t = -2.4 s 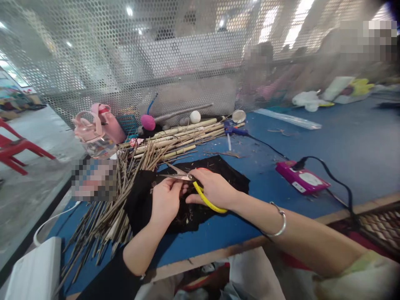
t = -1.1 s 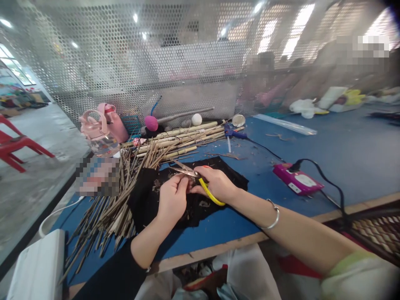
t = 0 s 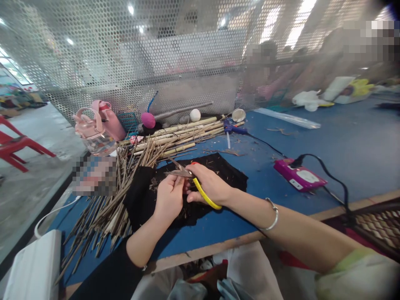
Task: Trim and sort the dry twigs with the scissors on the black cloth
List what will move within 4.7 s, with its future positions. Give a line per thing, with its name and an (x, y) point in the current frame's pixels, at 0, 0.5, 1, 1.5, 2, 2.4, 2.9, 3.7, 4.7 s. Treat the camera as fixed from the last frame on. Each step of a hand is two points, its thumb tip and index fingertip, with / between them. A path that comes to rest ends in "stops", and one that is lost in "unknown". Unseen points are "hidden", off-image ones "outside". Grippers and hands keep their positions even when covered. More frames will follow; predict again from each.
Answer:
yellow-handled scissors: (194, 178) (194, 178) (198, 173) (195, 179) (195, 179) (198, 178) (198, 176) (209, 169) (211, 166)
short dry twig: (185, 180) (184, 178) (182, 173) (180, 178) (178, 176) (179, 176) (184, 177) hidden hidden
left hand: (186, 175)/(190, 179) (183, 174)/(188, 176) (184, 172)/(184, 176) (181, 176)/(185, 174) (179, 175)/(182, 176) (180, 176)/(183, 178) (185, 176)/(185, 187) (128, 170)/(122, 175) (162, 154)/(166, 152)
right hand: (185, 205)/(184, 172) (183, 191)/(190, 181) (185, 190)/(189, 169) (189, 207)/(185, 175) (185, 193)/(189, 180) (191, 188)/(194, 181) (193, 186)/(194, 178) (202, 178)/(202, 165) (203, 175)/(204, 163)

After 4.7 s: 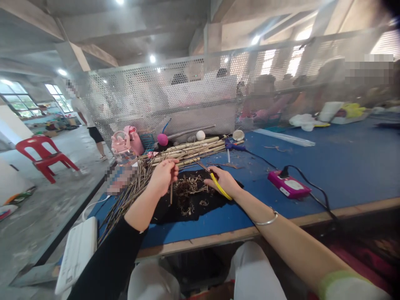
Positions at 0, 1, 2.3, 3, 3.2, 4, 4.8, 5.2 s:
yellow-handled scissors: (211, 174) (203, 168) (207, 194) (207, 197) (206, 199) (207, 200) (209, 204) (209, 198)
long thin dry twig: (172, 185) (196, 200) (203, 225) (203, 225) (202, 226) (201, 224) (198, 226) (199, 218)
left hand: (175, 163)/(177, 161) (199, 181)/(198, 187) (199, 201)/(196, 202) (198, 201)/(195, 201) (198, 201)/(195, 200) (196, 200)/(195, 201) (194, 198)/(193, 200) (199, 203)/(198, 200)
right hand: (205, 181)/(206, 172) (195, 172)/(195, 173) (197, 210)/(202, 194) (199, 215)/(205, 199) (198, 213)/(206, 204) (198, 211)/(210, 211) (201, 217)/(213, 215) (201, 211)/(210, 203)

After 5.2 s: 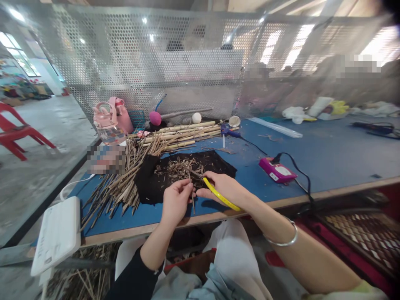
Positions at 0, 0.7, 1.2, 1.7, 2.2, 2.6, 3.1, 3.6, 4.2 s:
yellow-handled scissors: (204, 179) (200, 179) (196, 179) stops
long thin dry twig: (193, 198) (194, 198) (193, 194) (192, 195) (189, 190) (188, 188) (187, 189) (189, 186) (190, 186)
right hand: (196, 192)/(204, 184) (192, 189)/(201, 186) (186, 198)/(193, 177) (187, 192)/(197, 184) (185, 202)/(193, 180) (184, 198)/(194, 183) (185, 203)/(194, 183) (187, 194)/(195, 180) (186, 193)/(194, 182)

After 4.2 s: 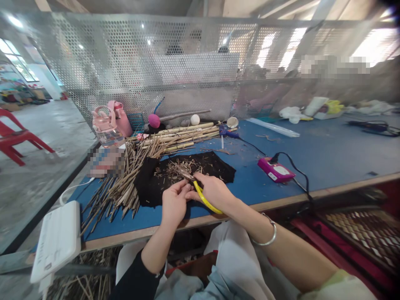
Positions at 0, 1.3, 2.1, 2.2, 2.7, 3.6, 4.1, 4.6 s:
yellow-handled scissors: (194, 182) (191, 164) (192, 165) (191, 164) (190, 164) (190, 165) (190, 164) (194, 150)
long thin dry twig: (189, 187) (187, 167) (185, 167) (185, 167) (187, 167) (187, 168) (185, 167) (187, 152)
left hand: (192, 184)/(192, 180) (189, 163)/(193, 162) (187, 164)/(190, 164) (186, 164)/(189, 164) (188, 164)/(192, 164) (186, 164)/(191, 166) (184, 163)/(189, 166) (186, 151)/(192, 150)
right hand: (186, 195)/(193, 183) (184, 183)/(185, 159) (185, 177)/(188, 165) (185, 181)/(187, 163) (184, 184)/(185, 162) (184, 185)/(184, 162) (184, 182)/(186, 165) (186, 162)/(187, 151)

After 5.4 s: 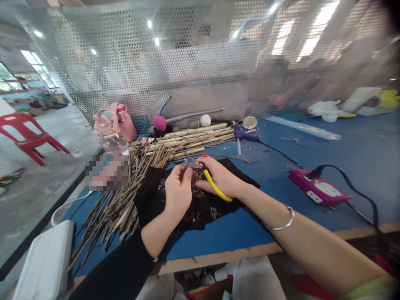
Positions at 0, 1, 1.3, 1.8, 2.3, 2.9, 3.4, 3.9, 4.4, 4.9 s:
left hand: (191, 168)/(193, 170) (195, 171)/(199, 170) (193, 170)/(197, 168) (195, 171)/(199, 167) (197, 172)/(202, 166) (193, 171)/(199, 166) (195, 172)/(201, 167) (192, 169)/(196, 166) (191, 171)/(199, 173) (193, 171)/(198, 176)
right hand: (196, 184)/(194, 163) (193, 197)/(193, 167) (192, 187)/(194, 167) (191, 185)/(195, 165) (191, 194)/(194, 166) (191, 186)/(194, 166) (192, 197)/(192, 165) (191, 187)/(193, 171) (190, 194)/(192, 164) (191, 189)/(193, 170)

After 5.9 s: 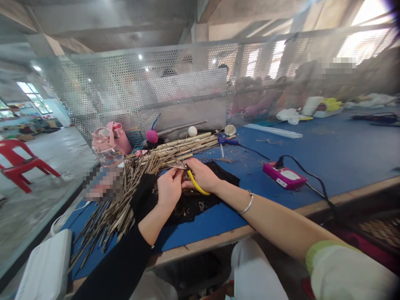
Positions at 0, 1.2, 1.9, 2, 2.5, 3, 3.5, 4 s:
right hand: (180, 188)/(181, 167) (182, 179)/(183, 170) (180, 186)/(182, 170) (181, 184)/(183, 171) (182, 189)/(182, 169) (180, 184)/(182, 169) (181, 184)/(183, 170) (182, 192)/(182, 168)

